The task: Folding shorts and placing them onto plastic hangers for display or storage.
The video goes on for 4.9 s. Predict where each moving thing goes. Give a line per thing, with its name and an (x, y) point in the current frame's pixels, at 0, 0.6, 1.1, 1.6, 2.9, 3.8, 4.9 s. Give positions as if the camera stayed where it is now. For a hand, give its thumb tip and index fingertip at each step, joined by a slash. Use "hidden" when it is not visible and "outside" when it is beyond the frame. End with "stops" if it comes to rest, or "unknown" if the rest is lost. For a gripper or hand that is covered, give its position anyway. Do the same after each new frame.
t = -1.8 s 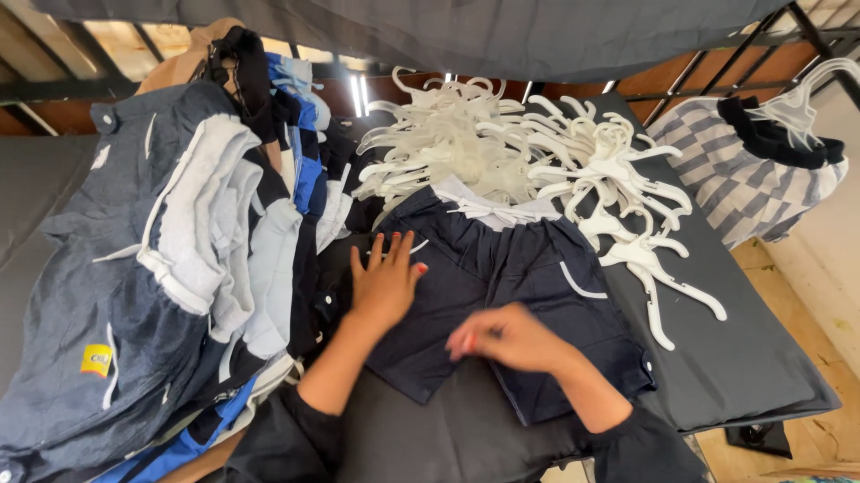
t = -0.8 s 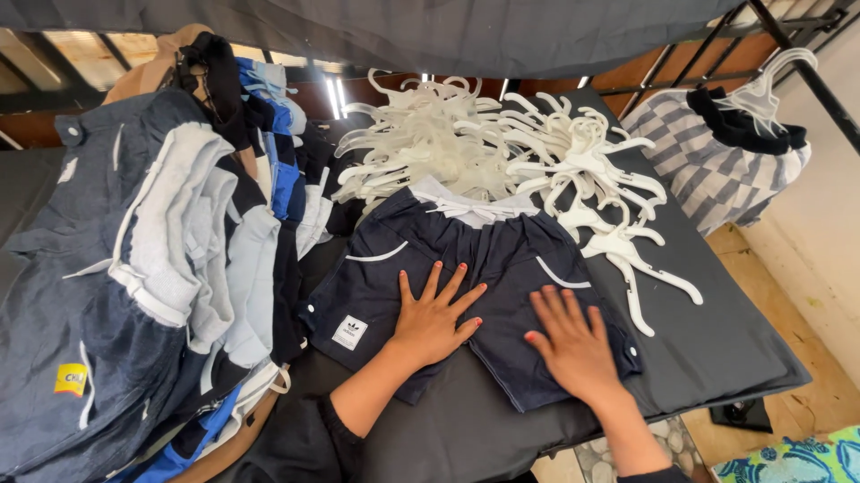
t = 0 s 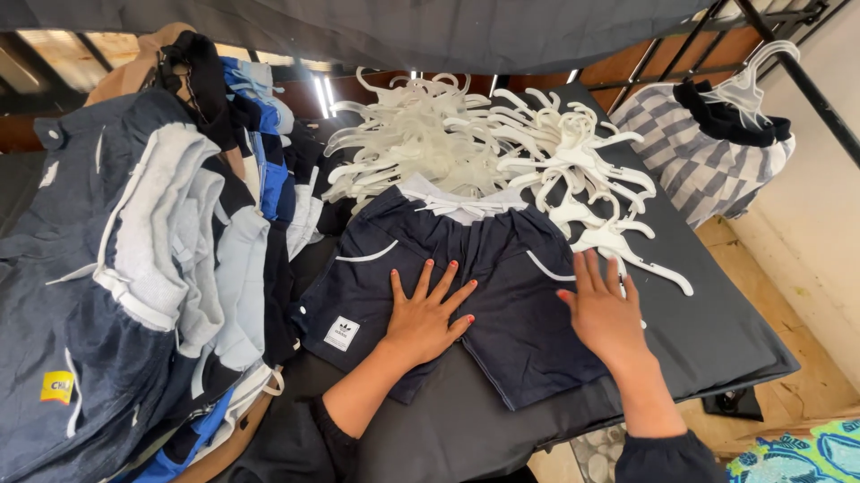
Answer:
navy shorts on a clear hanger: (464, 282) (463, 281) (464, 281) (467, 277) (465, 277) (479, 277) (580, 163)
left hand: (468, 318)/(474, 281) (468, 318)/(474, 282) (468, 317)/(474, 281) (470, 317)/(475, 283) (468, 315)/(472, 282) (389, 227)/(364, 188) (351, 241)/(342, 194)
right hand: (562, 294)/(579, 258) (548, 297)/(561, 266) (555, 303)/(569, 273) (513, 286)/(511, 254) (532, 219)/(535, 197) (566, 196)/(555, 183) (805, 103)/(786, 66)

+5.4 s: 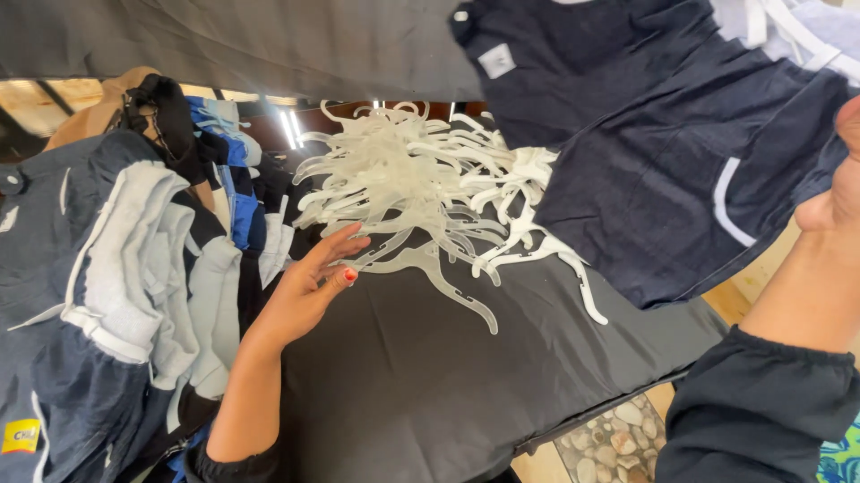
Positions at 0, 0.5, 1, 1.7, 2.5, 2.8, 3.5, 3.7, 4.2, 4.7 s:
navy shorts on a clear hanger: (686, 182) (763, 185) (688, 248) (705, 307) (727, 240) (703, 216) (706, 194) (700, 195) (687, 201) (687, 201)
white plastic hanger: (544, 241) (544, 241) (544, 241) (544, 241) (544, 241) (544, 241) (544, 241) (544, 241) (544, 241) (583, 246)
left hand: (354, 270)/(359, 225) (360, 276)/(372, 235) (368, 281)/(379, 242) (366, 280)/(377, 248) (362, 291)/(377, 259) (365, 292)/(383, 261) (361, 292)/(380, 261) (363, 293)/(381, 264) (373, 294)/(385, 266) (375, 294)/(389, 267)

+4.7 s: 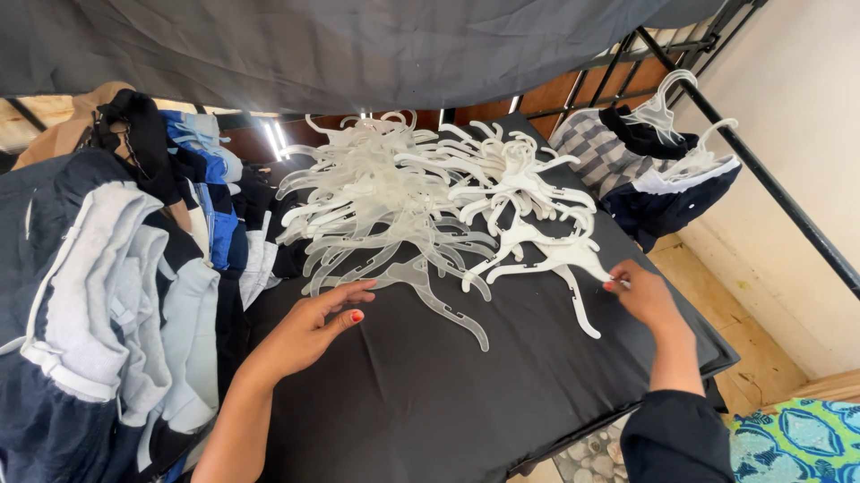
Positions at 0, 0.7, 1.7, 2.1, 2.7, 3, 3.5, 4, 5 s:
navy shorts on a clear hanger: (672, 199) (672, 199) (648, 180) (638, 166) (632, 169) (606, 198) stops
white plastic hanger: (571, 254) (710, 259) (700, 192) (695, 172) (701, 185) (701, 188) (595, 198) (531, 235) (519, 242)
left hand: (364, 313)/(377, 283) (368, 316)/(382, 286) (364, 317)/(378, 288) (363, 315)/(376, 287) (361, 314)/(375, 287) (363, 314)/(377, 287) (361, 312)/(376, 283) (359, 313)/(373, 284) (304, 316)/(294, 255)
right hand: (609, 284)/(612, 279) (678, 291)/(692, 282) (665, 219)/(684, 215) (667, 197)/(679, 191) (666, 208)/(684, 206) (666, 208)/(680, 203) (599, 237)/(597, 233) (570, 245)/(571, 233) (423, 260)/(417, 256)

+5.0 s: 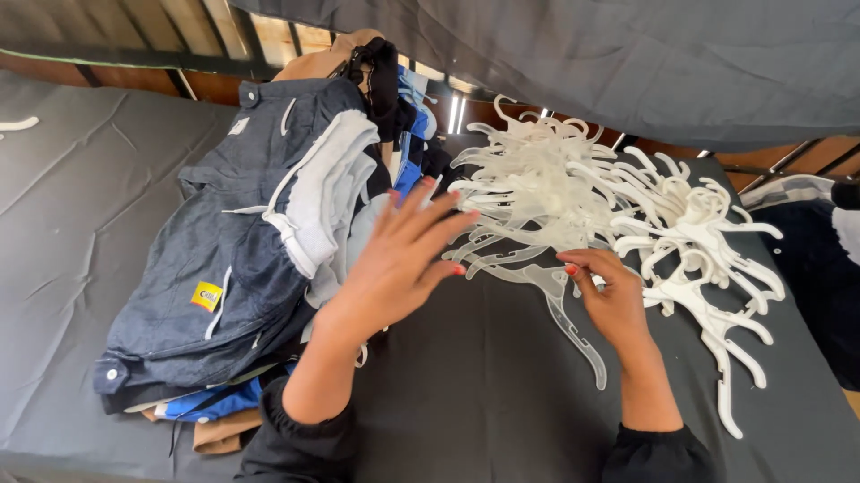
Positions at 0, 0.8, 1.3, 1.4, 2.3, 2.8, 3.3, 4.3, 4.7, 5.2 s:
dark denim shorts with yellow tag: (222, 241) (228, 236) (378, 232) (387, 237) (647, 337) (643, 335) (549, 335) (520, 347) stops
left hand: (458, 271)/(475, 214) (309, 208)/(294, 161) (499, 253)/(506, 215) (498, 251)/(504, 220) (515, 299)/(507, 221) (468, 293)/(471, 293) (444, 231)/(438, 219) (495, 357)/(498, 302) stops
right hand: (566, 264)/(561, 258) (554, 274)/(552, 254) (493, 317)/(516, 254) (510, 287)/(522, 258) (795, 189)/(751, 159) outside/(848, 269) (695, 248)/(706, 215) (569, 362)/(557, 322) (572, 319)/(567, 303) (553, 274)/(552, 266)

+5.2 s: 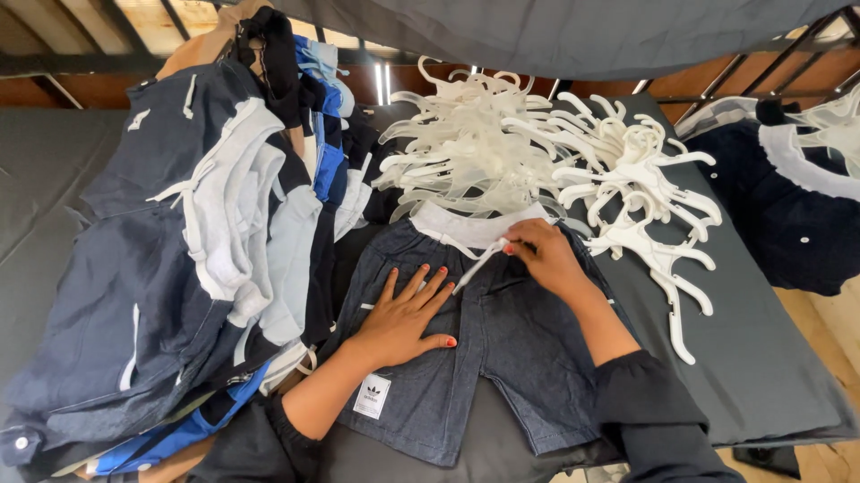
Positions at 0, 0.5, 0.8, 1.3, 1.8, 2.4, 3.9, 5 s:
left hand: (454, 342)/(452, 286) (450, 332)/(451, 288) (461, 279)/(462, 265) (471, 248)/(476, 254) (471, 256)/(477, 261) (479, 265)/(483, 256) (471, 278)/(470, 276) (446, 264)/(443, 262)
right hand: (504, 248)/(502, 239) (502, 250)/(498, 231) (508, 250)/(507, 232) (513, 242)/(517, 238) (525, 243)/(527, 244) (505, 262)/(500, 246) (512, 266)/(510, 232) (519, 258)/(521, 255)

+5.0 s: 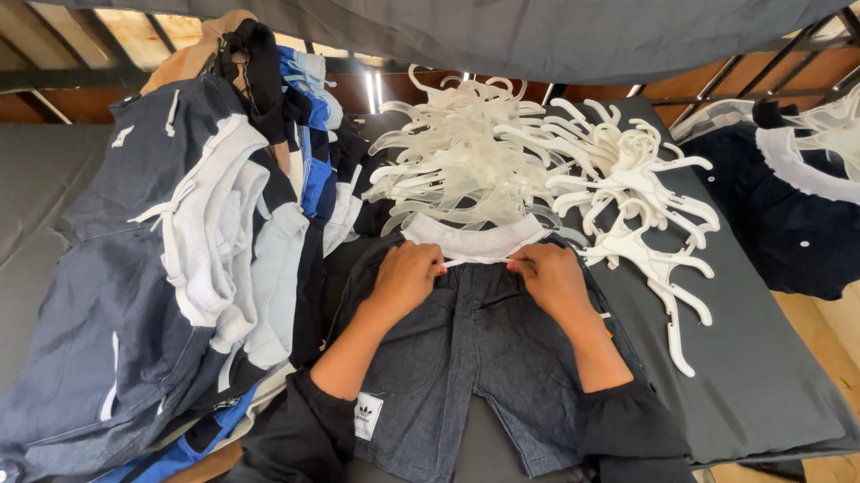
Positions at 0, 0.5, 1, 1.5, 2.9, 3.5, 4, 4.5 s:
left hand: (440, 271)/(436, 269) (437, 251)/(438, 253) (465, 241)/(463, 241) (473, 233)/(470, 231) (436, 266)/(441, 271) (433, 261)/(437, 265) (444, 253)/(443, 256) (477, 246)/(475, 248)
right hand: (513, 264)/(515, 261) (518, 240)/(517, 251) (501, 238)/(498, 247) (488, 237)/(489, 238) (518, 266)/(516, 265) (521, 258)/(518, 257) (519, 251)/(515, 255) (491, 242)/(489, 246)

